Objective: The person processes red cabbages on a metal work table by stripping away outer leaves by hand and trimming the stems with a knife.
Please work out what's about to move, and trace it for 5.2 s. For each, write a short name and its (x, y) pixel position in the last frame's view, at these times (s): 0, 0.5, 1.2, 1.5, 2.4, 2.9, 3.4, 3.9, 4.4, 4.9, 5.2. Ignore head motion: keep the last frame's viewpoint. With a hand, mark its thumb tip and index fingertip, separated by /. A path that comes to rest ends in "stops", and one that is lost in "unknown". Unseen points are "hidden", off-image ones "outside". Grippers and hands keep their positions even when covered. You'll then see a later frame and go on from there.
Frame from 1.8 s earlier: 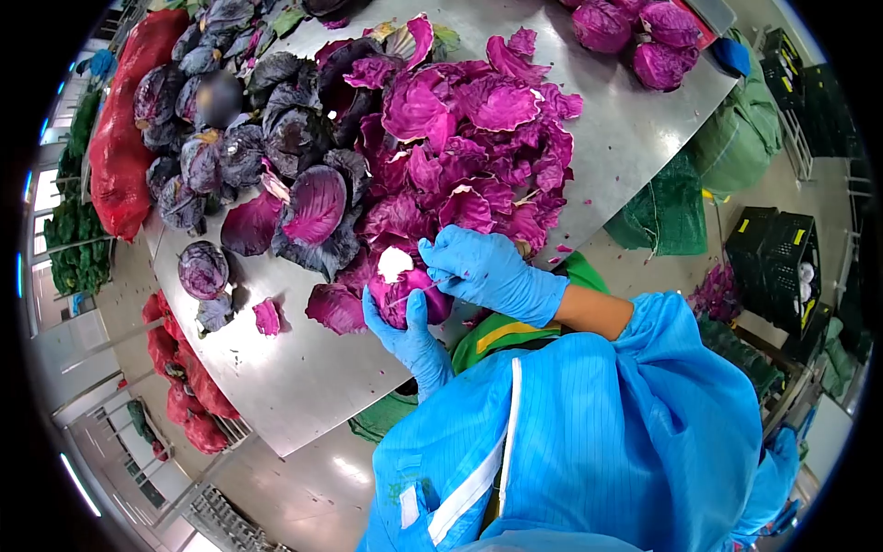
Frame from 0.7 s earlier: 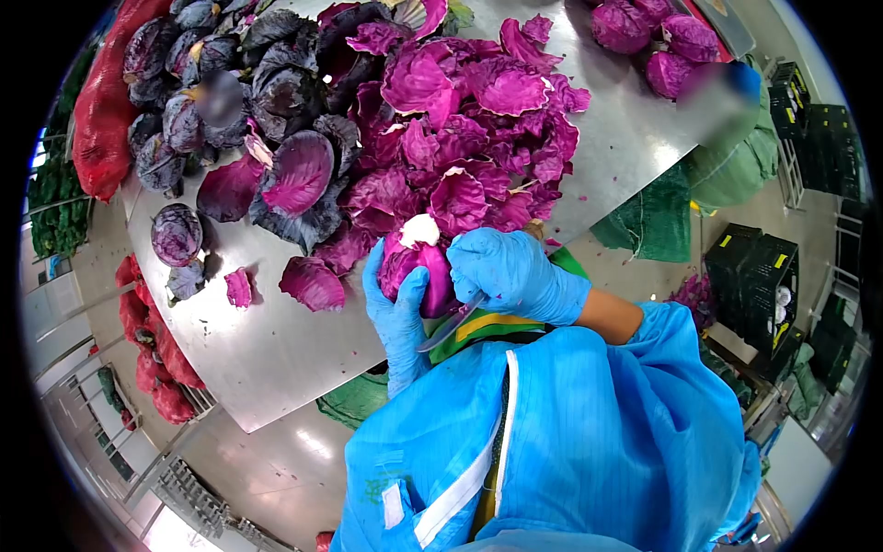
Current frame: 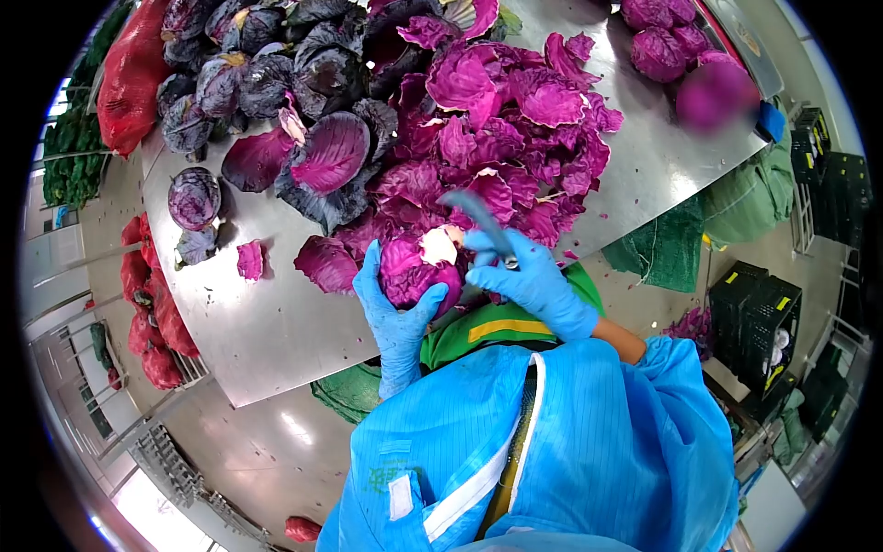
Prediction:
bright purple cabbage: (419, 272) (414, 291) (417, 292) (407, 309) (418, 261) (425, 266) (395, 282) (429, 269) (690, 119) (719, 87) outside
wooden-handled knife: (488, 229) (446, 223) (440, 272) (437, 282) (474, 169) stops
cabbage stem piece with leaf: hidden hidden hidden (408, 283) (458, 72) stops
left hand: (446, 287)/(373, 246) (426, 297)/(379, 273) (426, 290)/(377, 268) (407, 331)/(361, 273) (348, 323)/(352, 235) (358, 253)/(371, 230) (370, 260)/(417, 235) (451, 273)/(466, 220) (669, 114)/(625, 95) (749, 138)/(697, 24) outside
right hand: (471, 272)/(472, 246) (451, 239)/(451, 200) (465, 265)/(451, 233) (459, 252)/(434, 218) (452, 314)/(417, 190) (433, 329)/(445, 202) (511, 283)/(568, 187) (495, 375)/(525, 212) (723, 114)/(683, 86) (739, 99)/(707, 50) (623, 103)/(604, 102)

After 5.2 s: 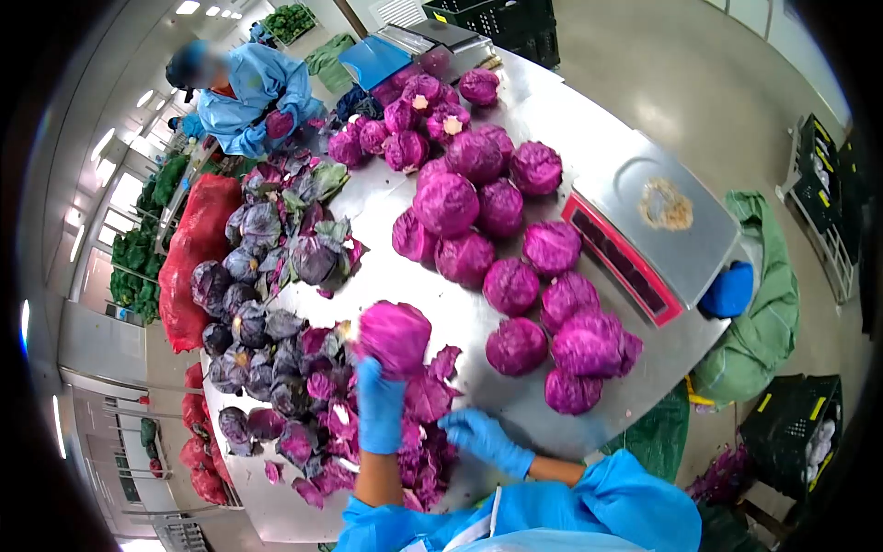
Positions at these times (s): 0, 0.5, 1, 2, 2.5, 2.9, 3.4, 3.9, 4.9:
bright purple cabbage: (392, 338) (383, 209) (398, 199) (393, 205) stops
dark-leaved red cabbage: (233, 424) (233, 424) (233, 424) (233, 424) (233, 424) (234, 427) (245, 420) (263, 476) (337, 515)
wooden-handled knife: (354, 473) (354, 473) (354, 473) (354, 473) (354, 473) (339, 470) (342, 482) (287, 489) (330, 522)
left hand: (373, 354)/(369, 320) (386, 202)/(368, 195) (410, 195)/(387, 177) (371, 346)/(353, 310) (315, 522)/(304, 522) (245, 452)/(228, 449) (229, 423)/(226, 410) (243, 504)/(247, 476) (344, 530)/(307, 507)
right hand: (447, 431)/(444, 422) (456, 458)/(450, 451) (452, 440)/(445, 433) (456, 429)/(454, 429) (334, 513)/(330, 504) (358, 480)/(347, 466) (352, 497)/(357, 485) (293, 497)/(299, 493) (353, 531)/(341, 512)

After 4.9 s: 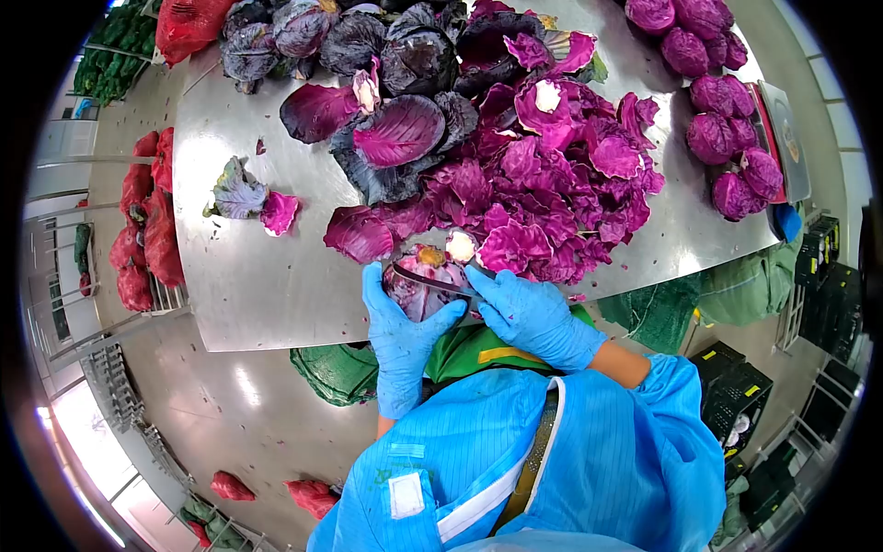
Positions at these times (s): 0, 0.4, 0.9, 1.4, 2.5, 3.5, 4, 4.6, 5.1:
dark-leaved red cabbage: (425, 283) (433, 271) (421, 301) (406, 324) (429, 268) (452, 258) (457, 248) (468, 269) (460, 261)
wooden-handled knife: (453, 288) (466, 270) (459, 264) (405, 278) (444, 244) (475, 214) (477, 210) (452, 143) (483, 233)
left hand: (459, 308)/(375, 265) (460, 297)/(382, 251) (445, 335)/(369, 279) (401, 343)/(363, 320) (460, 291)/(378, 246) (483, 285)/(405, 235) (488, 254)/(418, 211) (498, 300)/(431, 236) (497, 281)/(422, 229)
right hand: (483, 309)/(474, 269) (490, 281)/(492, 272) (472, 279)/(471, 254) (417, 291)/(428, 274) (460, 265)/(471, 209) (500, 244)/(489, 220) (496, 227)/(503, 196) (476, 162)/(486, 158) (501, 258)/(509, 213)

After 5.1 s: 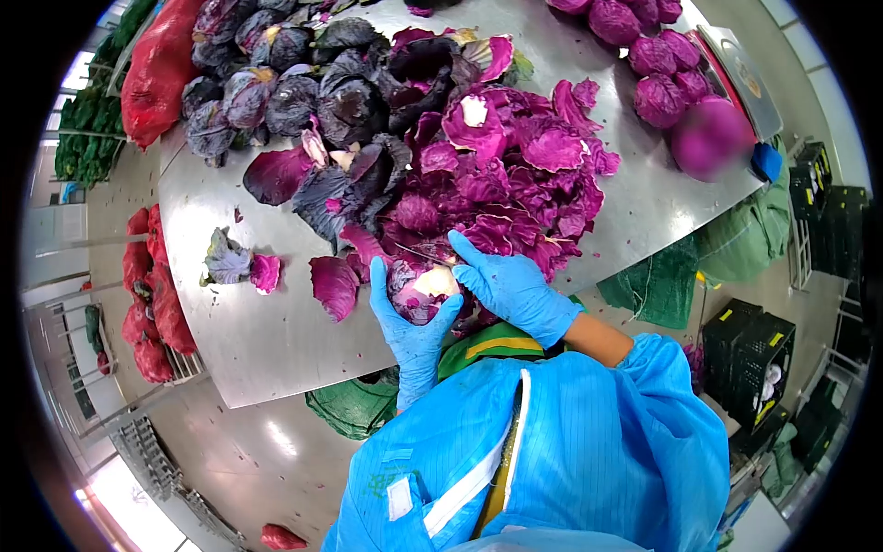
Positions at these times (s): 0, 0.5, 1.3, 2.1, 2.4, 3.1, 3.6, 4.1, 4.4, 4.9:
dark-leaved red cabbage: (425, 287) (435, 288) (429, 297) (430, 303) (412, 304) (402, 287) (411, 274) (415, 279) (418, 283) (389, 314)
wooden-handled knife: (433, 258) (440, 255) (460, 246) (463, 226) (407, 234) (424, 262) (423, 265) (417, 243) (430, 193) (467, 200)
left hand: (457, 299)/(380, 266) (465, 295)/(394, 262) (465, 314)/(384, 275) (460, 330)/(381, 293) (430, 341)/(368, 272) (429, 300)/(359, 265) (431, 283)/(367, 248) unknown
right hand: (456, 277)/(459, 232) (454, 273)/(462, 233) (459, 279)/(465, 246) (477, 257)/(477, 251) (429, 286)/(419, 238) (442, 284)/(437, 235) (443, 282)/(446, 226) (435, 257)/(436, 216) (443, 220)/(447, 222) (461, 230)/(465, 234)

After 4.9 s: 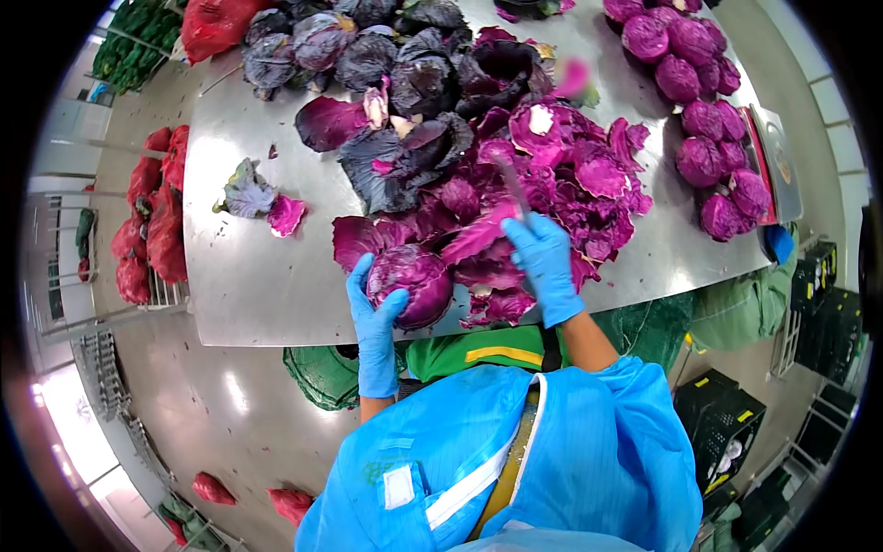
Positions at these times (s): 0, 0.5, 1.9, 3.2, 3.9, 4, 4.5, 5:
dark-leaved red cabbage: (410, 286) (450, 266) (416, 302) (437, 242) (438, 239) (440, 241) (451, 257) (459, 288)
wooden-handled knife: (517, 197) (449, 242) (518, 151) (459, 238) (450, 231) (453, 228) (433, 208) (456, 145)
left hand: (405, 291)/(371, 257) (477, 282)/(419, 229) (416, 320)/(361, 278) (467, 270)/(397, 213) (468, 269)/(403, 218) (472, 268)/(401, 215) (478, 278)/(414, 221) (487, 317)/(434, 284)
right hand: (505, 223)/(505, 229) (453, 280)/(465, 230) (541, 175)/(546, 158) (475, 259)/(489, 257) (489, 239)/(494, 233) (480, 241)/(490, 238) (466, 217)/(449, 195) (473, 175)/(475, 159)

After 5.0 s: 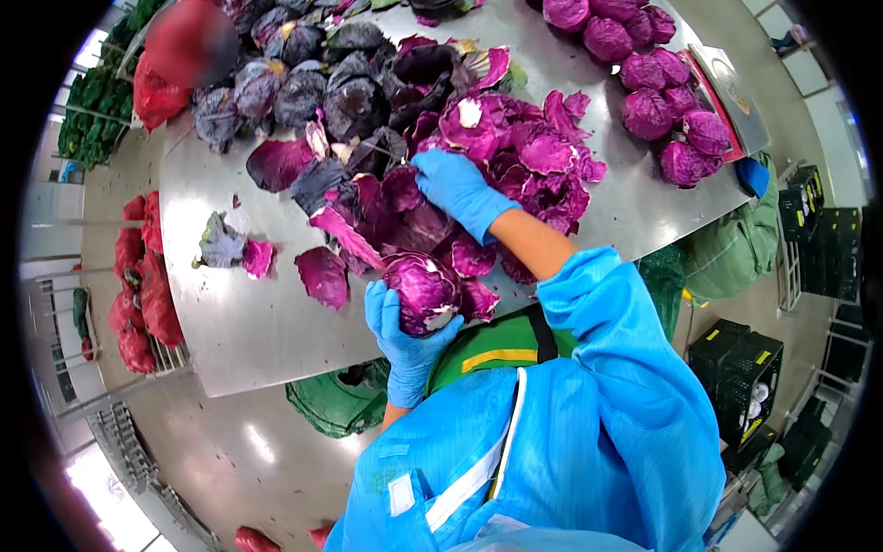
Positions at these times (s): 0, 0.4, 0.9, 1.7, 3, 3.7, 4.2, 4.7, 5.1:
dark-leaved red cabbage: (419, 293) (388, 280) (394, 278) (395, 269) (403, 284) (390, 299) (396, 288) stops
wooden-handled knife: (395, 157) (458, 162) (438, 271) (410, 260) (404, 247) (432, 235) (409, 285) (413, 280) (410, 268)
left hand: (456, 315)/(391, 293) (413, 289)/(342, 257) (427, 298)/(346, 253) (432, 288)/(354, 246) (437, 297)/(356, 262) (424, 326)/(352, 278) (430, 310)/(354, 271) (426, 307)/(357, 270) (431, 301)/(365, 267)
right hand: (417, 182)/(416, 166) (441, 190)/(459, 184) (450, 295)/(447, 287) (431, 280)/(444, 272) (413, 255)/(414, 241) (440, 265)/(447, 269) (429, 301)/(440, 296) (433, 295)/(443, 287) (436, 275)/(448, 269)

